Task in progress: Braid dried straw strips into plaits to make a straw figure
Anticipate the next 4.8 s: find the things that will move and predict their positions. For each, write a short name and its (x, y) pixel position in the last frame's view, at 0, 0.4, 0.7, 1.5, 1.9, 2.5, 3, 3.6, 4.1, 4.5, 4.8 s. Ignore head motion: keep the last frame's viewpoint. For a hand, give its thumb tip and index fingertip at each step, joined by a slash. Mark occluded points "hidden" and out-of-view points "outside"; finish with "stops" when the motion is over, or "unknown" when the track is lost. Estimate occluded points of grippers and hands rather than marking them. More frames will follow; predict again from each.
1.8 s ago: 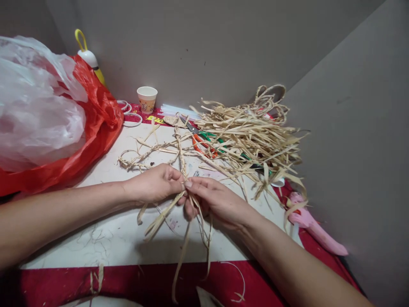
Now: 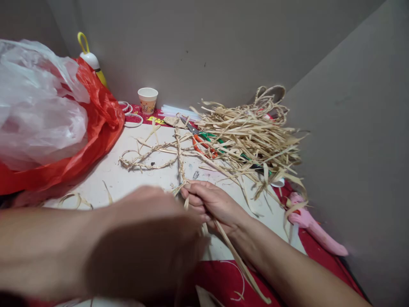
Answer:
right hand: (183, 188)/(188, 197) (182, 187)/(187, 198) (181, 189)/(187, 199) (183, 192)/(182, 204) (188, 194)/(199, 207) (182, 204)/(189, 217) (202, 194)/(214, 216) (183, 187)/(189, 203) (183, 188)/(198, 202) (185, 195)/(193, 206) (182, 193)/(199, 206)

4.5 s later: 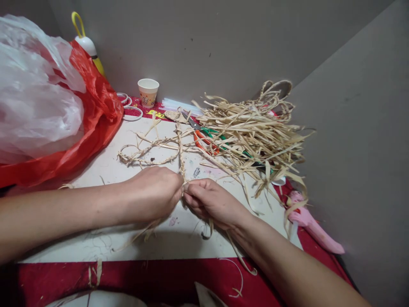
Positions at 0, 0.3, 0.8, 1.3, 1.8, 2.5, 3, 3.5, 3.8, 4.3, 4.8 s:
left hand: (181, 191)/(170, 200) (171, 203)/(171, 207) (172, 220)/(172, 225) (181, 167)/(181, 174) (185, 188)/(186, 200) (184, 185)/(181, 197) (184, 190)/(184, 201) (184, 191)/(171, 194) (191, 194)/(177, 200) (191, 192)/(188, 200) (188, 193)/(186, 202)
right hand: (185, 192)/(194, 203) (183, 189)/(200, 203) (178, 189)/(178, 202) (183, 184)/(188, 197) (183, 189)/(189, 199) (183, 189)/(186, 201) (185, 194)/(182, 205) (183, 201)/(192, 219) (186, 207)/(185, 213) (199, 184)/(206, 198) (187, 185)/(192, 200)

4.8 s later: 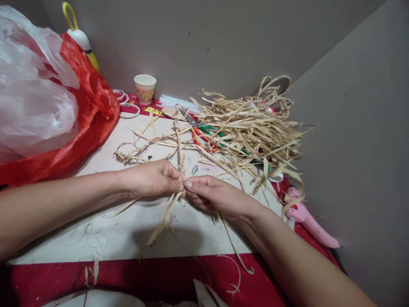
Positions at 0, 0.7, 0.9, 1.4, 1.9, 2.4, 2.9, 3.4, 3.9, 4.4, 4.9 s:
left hand: (185, 191)/(183, 200) (173, 186)/(165, 196) (177, 184)/(169, 194) (164, 209)/(168, 216) unknown
right hand: (184, 183)/(190, 198) (183, 192)/(198, 202) (183, 193)/(195, 203) (178, 188)/(196, 204) (179, 186)/(183, 200) (180, 183)/(182, 198) (180, 191)/(181, 202) (184, 192)/(184, 203) (180, 192)/(181, 208) (175, 214)/(184, 226) (184, 179)/(185, 186)

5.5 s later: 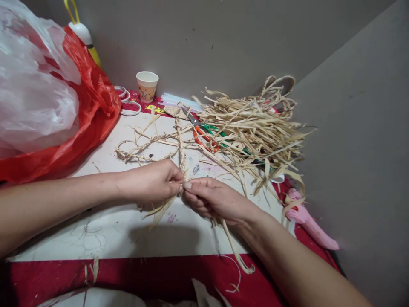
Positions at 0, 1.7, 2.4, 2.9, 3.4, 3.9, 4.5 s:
right hand: (182, 184)/(199, 201) (182, 185)/(188, 200) (181, 183)/(187, 199) (180, 187)/(184, 203) (184, 194)/(182, 206) (183, 192)/(184, 210) (180, 227)/(188, 241)

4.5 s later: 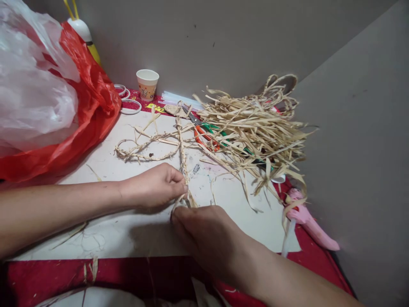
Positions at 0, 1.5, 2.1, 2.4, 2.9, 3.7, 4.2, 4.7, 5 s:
wide straw strip: hidden hidden hidden hidden hidden (272, 190) (232, 216) (227, 226) (219, 234)
thin straw strip: hidden hidden (245, 158) (269, 175) (231, 193) stops
right hand: (180, 227)/(188, 241) (234, 121)/(236, 129) (232, 144)/(236, 150) (244, 155)/(254, 169) (249, 176)/(251, 185) (262, 149)/(261, 157) (218, 183)/(224, 194) (233, 190)/(241, 203) (213, 195)/(223, 205)

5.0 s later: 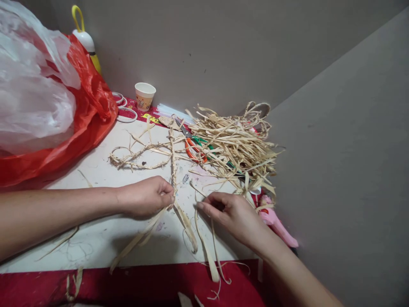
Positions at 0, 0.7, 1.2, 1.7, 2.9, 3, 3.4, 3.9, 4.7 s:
wide straw strip: (204, 242) (238, 244) (190, 257) (189, 256) (242, 245) (277, 259) (132, 253) (108, 238) (133, 227)
left hand: (177, 201)/(166, 209) (177, 203)/(166, 209) (177, 200)/(171, 211) (178, 200)/(170, 211) (175, 202)/(170, 211) (176, 202)/(170, 212) (182, 205)/(173, 215) (178, 205)/(173, 209) (178, 202)/(168, 203)
right hand: (200, 204)/(209, 214) (234, 206)/(236, 204) (184, 218)/(192, 230) (183, 215)/(189, 221) (243, 192)/(244, 193) (258, 195)/(257, 196) (166, 204)/(174, 205) (178, 205)/(181, 207) (171, 208)/(174, 197)

